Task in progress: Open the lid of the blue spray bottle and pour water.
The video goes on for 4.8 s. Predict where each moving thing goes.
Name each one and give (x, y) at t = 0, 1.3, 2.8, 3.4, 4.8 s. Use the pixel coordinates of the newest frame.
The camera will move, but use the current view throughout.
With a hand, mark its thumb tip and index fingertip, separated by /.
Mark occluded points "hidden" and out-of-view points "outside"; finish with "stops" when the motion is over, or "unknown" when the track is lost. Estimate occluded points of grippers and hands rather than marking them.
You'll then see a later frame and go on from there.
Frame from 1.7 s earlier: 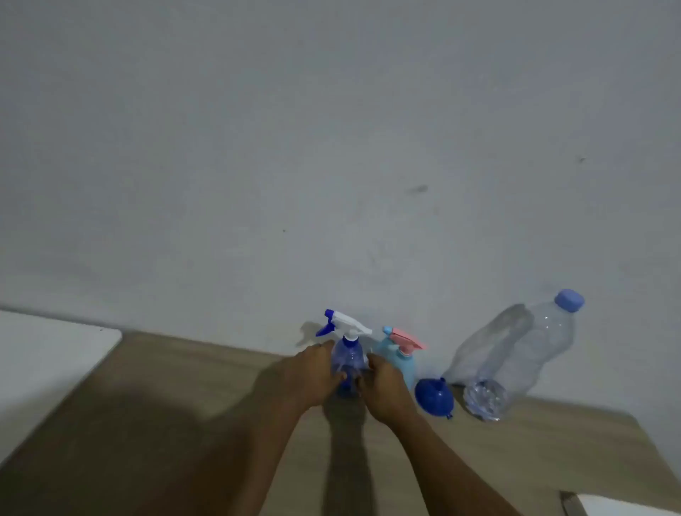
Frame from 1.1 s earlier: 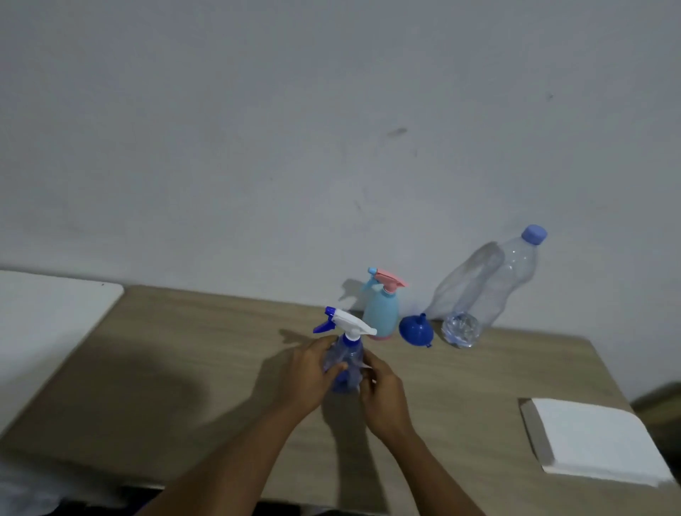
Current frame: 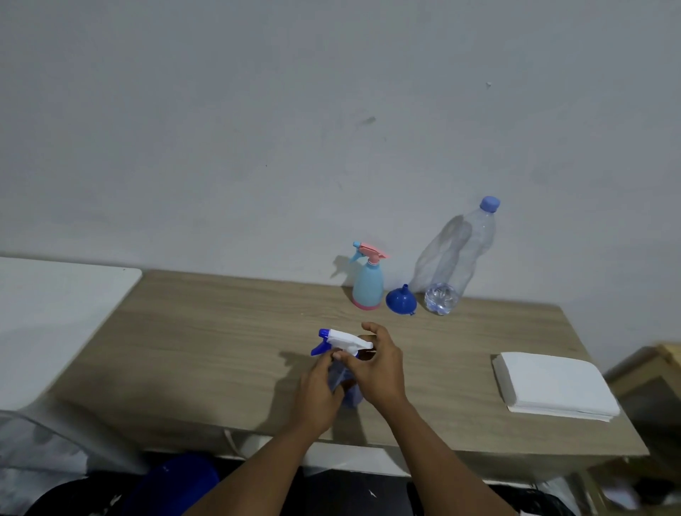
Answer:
translucent blue spray bottle: (345, 381) (345, 389) (346, 379) (349, 374) (350, 352)
white and blue spray nozzle: (342, 340) (343, 349) (414, 300) (383, 347) (381, 348)
left hand: (342, 378)/(346, 356) (338, 384)/(352, 376) (344, 385)/(344, 351) (345, 383)/(342, 351) (349, 370)/(338, 340)
right hand: (337, 355)/(361, 325) (340, 364)/(385, 312) (411, 317)/(423, 302) (390, 360)/(404, 346) (388, 307)/(404, 295)

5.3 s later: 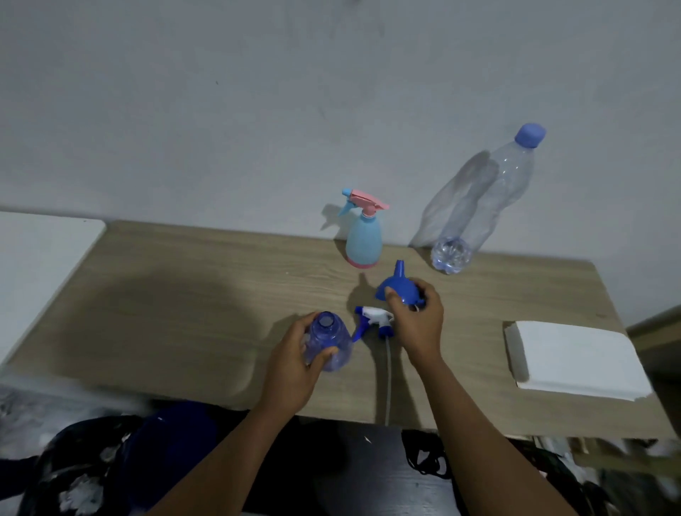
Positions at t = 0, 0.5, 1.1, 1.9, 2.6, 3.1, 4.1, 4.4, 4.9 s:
blue funnel: (400, 288) (355, 307) (317, 311) (326, 312) stops
large clear plastic bottle: (486, 204) (486, 204) (486, 204) (486, 204) (509, 236) (481, 326) (473, 329) (474, 329) (478, 326)
small blue bottle cap: (530, 135) (530, 135) (530, 135) (530, 135) (561, 171) (537, 270) (562, 287) (569, 287) (638, 267)
left hand: (335, 347)/(322, 314) (325, 352)/(323, 320) (329, 355)/(323, 332) (472, 299)/(455, 281) (527, 239)/(500, 192) (510, 341)/(486, 274) (529, 343)/(480, 268) stops
right hand: (386, 290)/(406, 283) (332, 325)/(356, 264) (289, 348)/(319, 254) (511, 260)/(518, 251) (557, 225)/(564, 198) (527, 325)/(538, 290) (531, 280)/(555, 237) (525, 280)/(557, 234) (601, 257)/(610, 235)

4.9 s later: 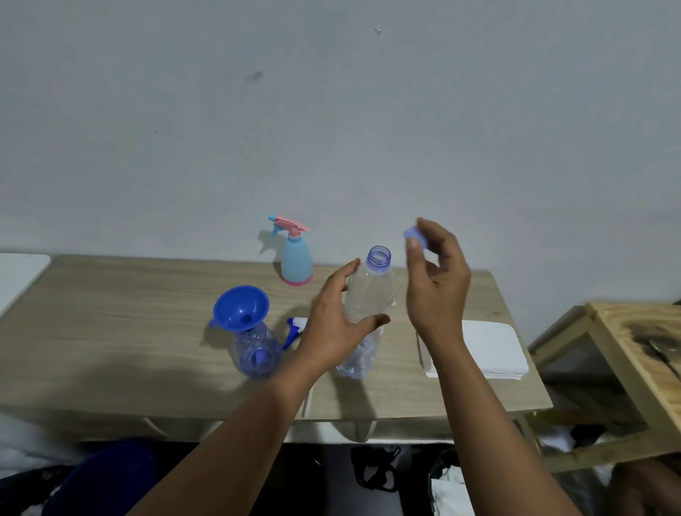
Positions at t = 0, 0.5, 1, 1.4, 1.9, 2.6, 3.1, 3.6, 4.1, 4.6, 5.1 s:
large clear plastic bottle: (366, 312) (366, 312) (364, 310) (339, 301) (350, 305) (372, 281) (375, 278) (352, 295) (372, 302) stops
small blue bottle cap: (415, 238) (390, 381) stops
left hand: (389, 317)/(356, 260) (387, 318)/(356, 261) (391, 299)/(356, 252) (269, 325)/(211, 274) (258, 332)/(236, 297) (258, 328)/(233, 292) (259, 327)/(236, 290) (257, 329)/(229, 292) (258, 327)/(239, 293) (258, 339)/(205, 283) (247, 344)/(244, 333)
right hand: (415, 240)/(418, 225) (391, 391)/(389, 391) (353, 314)/(394, 275) (314, 301)/(335, 245) (303, 318)/(290, 265) (310, 301)/(284, 257) (309, 302)/(284, 257) (318, 294)/(327, 241) (359, 305)/(407, 251) (285, 316)/(299, 289) (230, 331)/(255, 278)

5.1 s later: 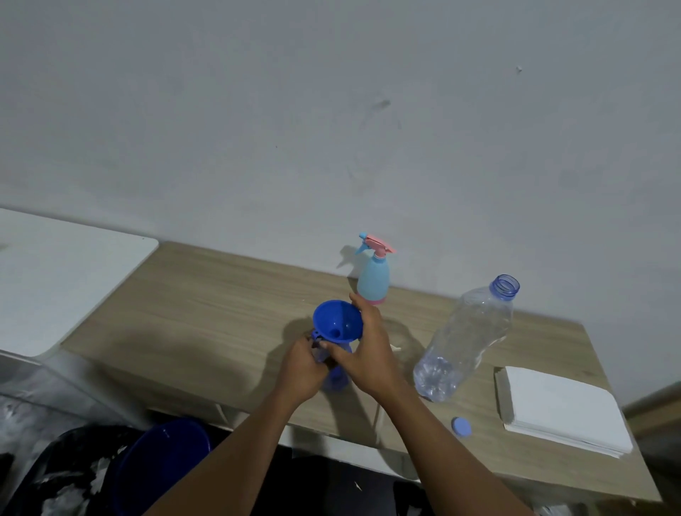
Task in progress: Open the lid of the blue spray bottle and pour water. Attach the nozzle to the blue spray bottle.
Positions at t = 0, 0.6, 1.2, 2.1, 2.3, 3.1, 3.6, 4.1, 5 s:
translucent blue spray bottle: (334, 369) (309, 349) (309, 346) (321, 349) (323, 350) (319, 350) stops
white and blue spray nozzle: (377, 348) (377, 348) (373, 343) (346, 228) (336, 235) (321, 303) (326, 314) (328, 314) (335, 321)
blue funnel: (337, 321) (359, 367) (305, 355) stops
left hand: (331, 357)/(330, 346) (315, 349)/(307, 325) (317, 347)/(309, 324) (329, 355)/(323, 326) (332, 354)/(325, 327) (329, 353)/(329, 331) (326, 351)/(329, 329) (326, 352)/(330, 333) (325, 353)/(325, 340)
right hand: (325, 344)/(352, 296) (354, 394)/(372, 359) (344, 364)/(365, 356) (346, 255)/(365, 234) (332, 262)/(349, 241) (329, 320)/(346, 293) (327, 340)/(343, 316) (326, 341)/(344, 312) (323, 341)/(328, 329)

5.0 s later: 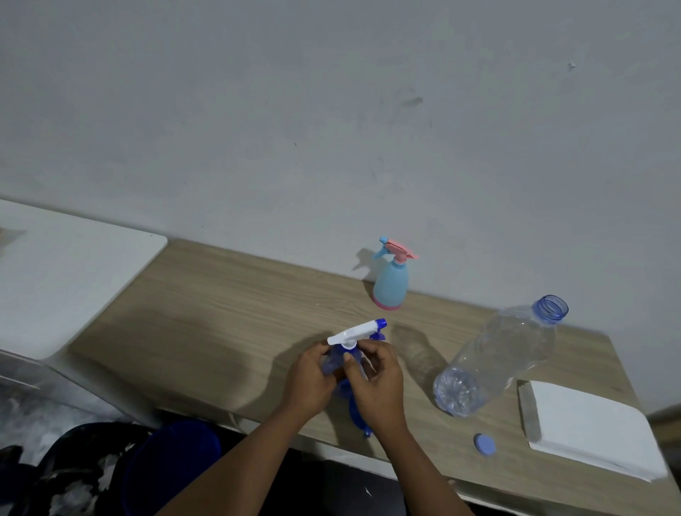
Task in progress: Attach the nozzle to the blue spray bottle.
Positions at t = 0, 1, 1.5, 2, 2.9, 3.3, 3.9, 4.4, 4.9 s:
translucent blue spray bottle: (338, 368) (336, 368) (337, 369) (336, 366) (331, 370) (329, 369) (412, 395) (424, 389) (431, 396)
white and blue spray nozzle: (356, 333) (354, 329) (355, 332) (354, 330) (349, 334) (349, 321) (368, 315) (368, 318) (376, 320)
left hand: (345, 366)/(345, 352) (343, 363)/(344, 349) (340, 366)/(339, 347) (342, 364)/(343, 346) (337, 372)/(330, 355) (319, 385)/(297, 349) (317, 416)/(281, 359) stops
right hand: (346, 356)/(351, 344) (343, 352)/(346, 341) (341, 351)/(348, 341) (340, 350)/(343, 339) (329, 352)/(364, 326) (332, 321)/(343, 304) (368, 299)/(352, 313) (363, 298)/(377, 338) (371, 301)/(375, 328)

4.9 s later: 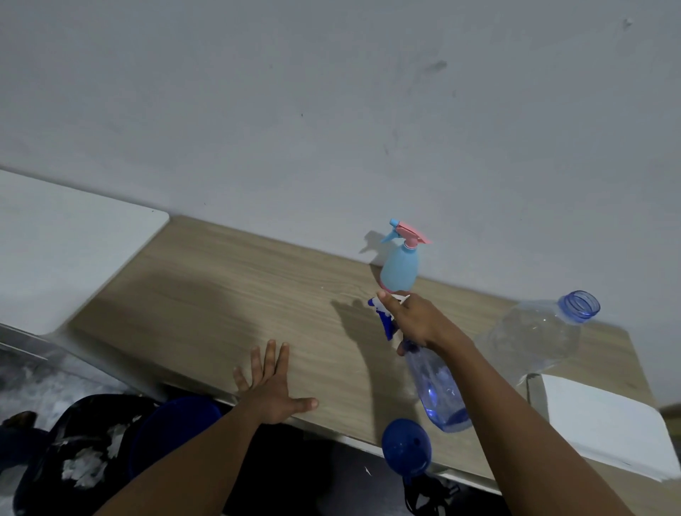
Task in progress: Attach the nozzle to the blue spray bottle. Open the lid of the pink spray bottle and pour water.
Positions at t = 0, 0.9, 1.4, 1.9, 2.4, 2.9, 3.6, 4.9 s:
translucent blue spray bottle: (437, 388) (359, 282) (345, 259) stops
white and blue spray nozzle: (383, 309) (360, 239) (346, 217) stops
light blue and pink spray bottle: (401, 261) (401, 261) (401, 261) (401, 261) (400, 256) (391, 271) (354, 361) (353, 360)
left hand: (320, 404)/(284, 344) (321, 401)/(283, 342) (321, 402)/(283, 342) (320, 400)/(282, 340) (392, 285)/(384, 265) (396, 282)/(380, 264) (361, 369)/(346, 340) (362, 368)/(356, 340)
right hand: (379, 288)/(382, 317) (369, 251)/(369, 249) (360, 227)/(354, 223) (369, 233)/(376, 204) (417, 272)/(421, 262) (407, 296)/(405, 276) (377, 377)/(371, 353) (352, 350)/(393, 298)

